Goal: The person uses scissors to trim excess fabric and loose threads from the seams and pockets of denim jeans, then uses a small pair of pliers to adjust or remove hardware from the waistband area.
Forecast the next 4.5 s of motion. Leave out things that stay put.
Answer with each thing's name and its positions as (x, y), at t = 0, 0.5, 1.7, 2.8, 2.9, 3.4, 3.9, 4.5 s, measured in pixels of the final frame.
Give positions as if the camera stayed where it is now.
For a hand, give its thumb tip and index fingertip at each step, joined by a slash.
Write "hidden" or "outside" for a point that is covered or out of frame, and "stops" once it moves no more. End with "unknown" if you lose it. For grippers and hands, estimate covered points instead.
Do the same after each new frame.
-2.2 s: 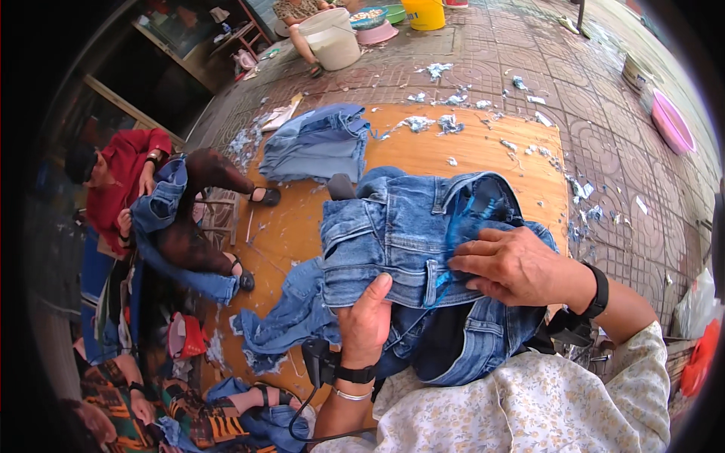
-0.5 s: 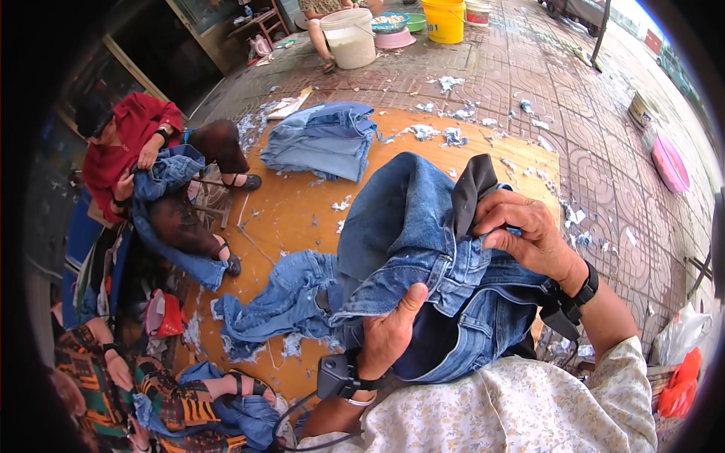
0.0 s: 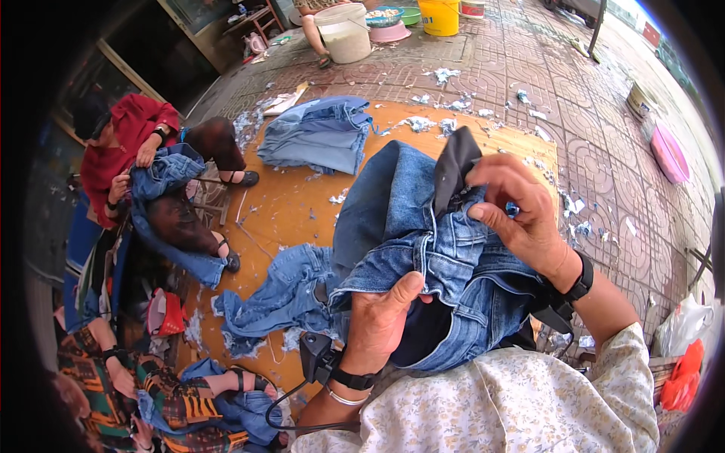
blue denim jeans with dark pocket lining and blue ribbon: (431, 249) (436, 257) (447, 239) (434, 242) (433, 241) (419, 255) (438, 253) (427, 253)
left hand: (414, 276)/(415, 258) (427, 262)/(433, 248) (437, 248)/(440, 255) (455, 285)/(457, 268) (461, 288)/(462, 273) (468, 318)/(475, 301) (475, 328)/(490, 312) (475, 316)/(495, 298)
right hand: (475, 210)/(480, 193) (426, 221)/(434, 206) (436, 154)/(453, 179) (479, 275)/(487, 269) (482, 275)/(489, 271) (517, 253)/(523, 252) (564, 243)/(565, 237) (477, 333)/(464, 324)

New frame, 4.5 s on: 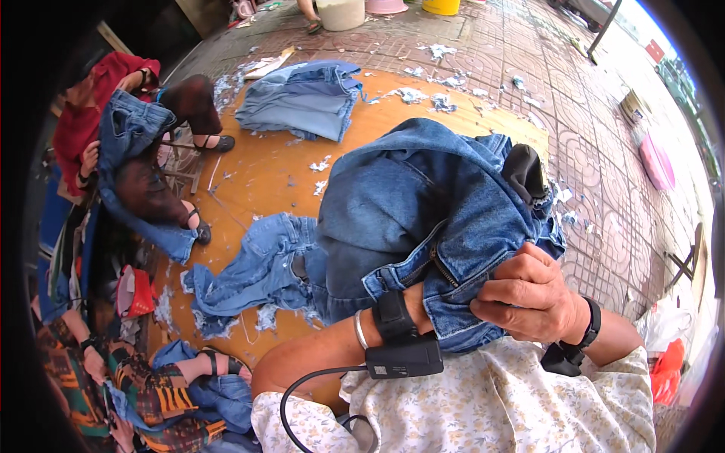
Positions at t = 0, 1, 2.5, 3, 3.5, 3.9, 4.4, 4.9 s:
blue denim jeans with dark pocket lining and blue ribbon: (436, 226) (464, 223) (453, 218) (400, 221) (396, 230) (438, 219) (470, 209) (471, 207)
small red-handled thread snips: hidden hidden hidden (484, 287) (483, 283) (517, 281) (573, 246) (577, 229)
left hand: (480, 297)/(499, 279) (451, 320)/(472, 297) (333, 174)/(353, 153) (300, 144)/(326, 136) (298, 150)/(313, 146) (330, 148)/(357, 137) (411, 172)/(404, 146) (381, 82)/(382, 80)
right hand: (496, 318)/(487, 307) (533, 196)/(539, 179) (570, 246)/(568, 252) (495, 307)/(496, 307) (486, 289)/(488, 284) (517, 284)/(511, 287) (559, 246)/(558, 245) (550, 235)/(557, 211)

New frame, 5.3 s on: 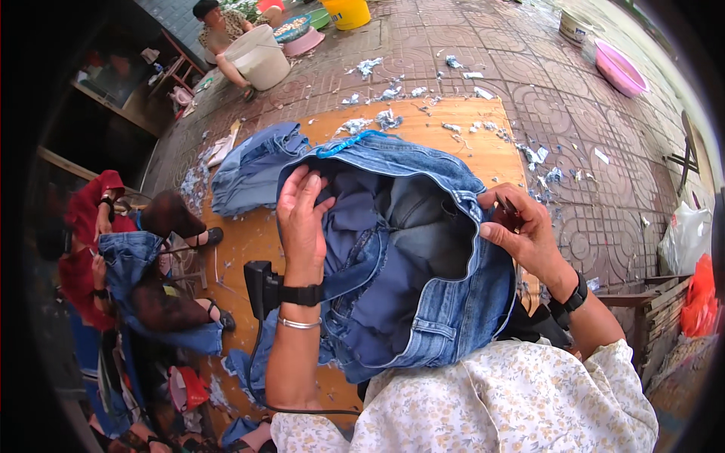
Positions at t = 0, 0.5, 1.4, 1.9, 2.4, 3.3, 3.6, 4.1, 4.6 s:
blue denim jeans with dark pocket lining and blue ribbon: (402, 249) (395, 249) (397, 238) (391, 241) (389, 239) (388, 245) (383, 243) (377, 246) (374, 249)
small red-handled thread snips: (506, 207) (496, 202) (453, 107) (505, 241) (470, 266) (469, 230) (444, 284) (428, 292) (426, 286)
left hand: (312, 175)/(312, 166) (432, 327)/(418, 286) (408, 293)/(414, 267) (407, 264)/(418, 251) (417, 260)/(419, 247) (409, 284)/(406, 286) (409, 282)/(410, 286) (410, 282)/(408, 286) (399, 284)/(401, 287)
right hand: (478, 232)/(485, 205) (469, 225)/(478, 203) (444, 118)/(448, 117) (470, 267)/(467, 236) (444, 290)/(450, 286) (469, 233)/(461, 226) (453, 296)/(451, 279) (441, 298)/(443, 285) (441, 289)/(442, 279)

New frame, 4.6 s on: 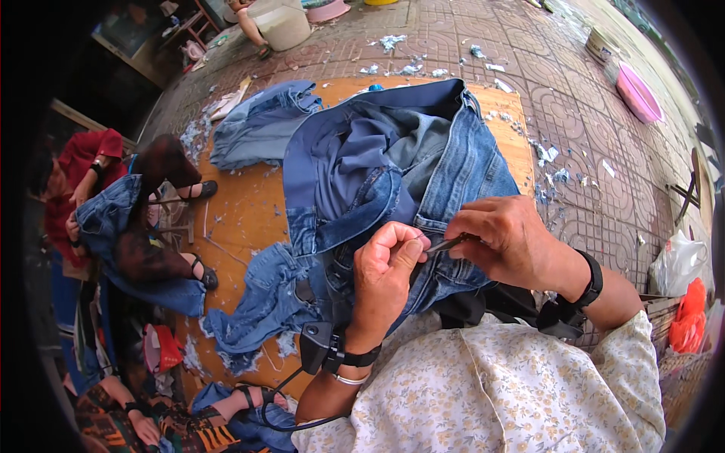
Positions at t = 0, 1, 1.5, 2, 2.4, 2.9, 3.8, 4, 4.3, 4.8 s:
blue denim jeans with dark pocket lining and blue ribbon: (397, 198) (408, 197) (414, 198) (415, 192) (414, 199) (413, 197) stops
small red-handled thread snips: (449, 243) (519, 215) (511, 270) (538, 230) (582, 210) (514, 250) (524, 255) (506, 253) (485, 255) (465, 254)
left hand: (419, 239)/(420, 244) (414, 265)/(405, 233) (448, 267)/(455, 243) (437, 264)/(444, 240) (417, 218)/(425, 185) (417, 167)/(416, 151) (444, 254)/(445, 254) (443, 252)/(446, 253) (448, 253)/(447, 251) (447, 257)/(446, 255)
right hand: (463, 250)/(466, 237) (521, 230)/(516, 216) (489, 284)/(489, 269) (522, 226)/(531, 226) (564, 212)/(572, 203) (497, 254)/(507, 220) (512, 262)/(521, 230) (500, 270)/(508, 240) (490, 270)/(495, 244) (485, 267)/(480, 248)

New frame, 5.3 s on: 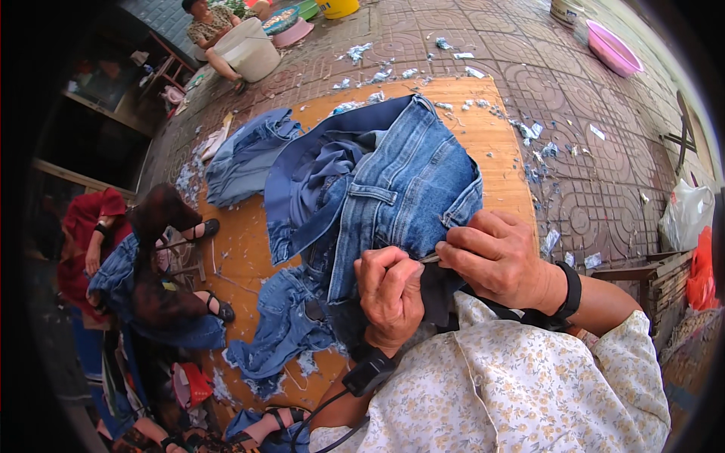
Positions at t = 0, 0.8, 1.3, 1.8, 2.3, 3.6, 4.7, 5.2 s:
blue denim jeans with dark pocket lining and blue ribbon: (377, 210) (389, 197) (389, 197) (389, 189) (385, 195) (390, 198) (384, 158) outside
small red-handled thread snips: (435, 258) (511, 191) (511, 201) (508, 207) (464, 225) (506, 171) (474, 220) outside
left hand: (422, 263)/(419, 262) (417, 403)/(414, 377) (484, 329)/(485, 283) (441, 219)/(430, 221) (427, 215)/(422, 231) (266, 298)/(278, 315) outside unknown
right hand: (458, 267)/(450, 251) (510, 203)/(512, 185) (507, 214)/(510, 197) (501, 221)/(504, 204) (471, 238)/(472, 219) (505, 181)/(507, 177) (442, 233)/(461, 197) outside

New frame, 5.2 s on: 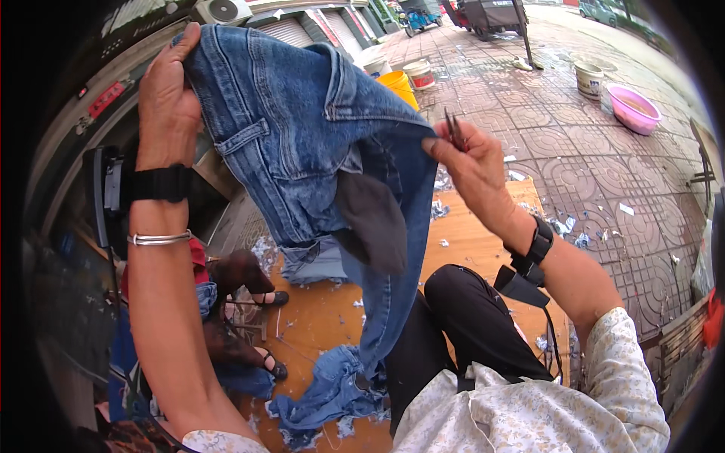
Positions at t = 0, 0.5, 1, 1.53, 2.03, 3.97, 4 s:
blue denim jeans with dark pocket lining and blue ribbon: (328, 159) (318, 143) (437, 292) (417, 291) (403, 299) (416, 296) (416, 297)
small red-handled thread snips: (455, 134) outside (477, 234) (472, 228) (482, 238) (406, 255) (403, 254)
left hand: (198, 22)/(205, 21) (117, 68)/(129, 60) (353, 293)/(351, 290) (419, 355)/(417, 349) (383, 370)/(374, 369) (329, 291)/(340, 295) (329, 289)/(339, 293)
right hand: (429, 144)/(435, 142) (439, 6)/(432, 0) (459, 249)/(472, 244) (459, 244)/(468, 240) (454, 254)/(465, 238) (391, 269)/(399, 277) (389, 268)/(397, 275)

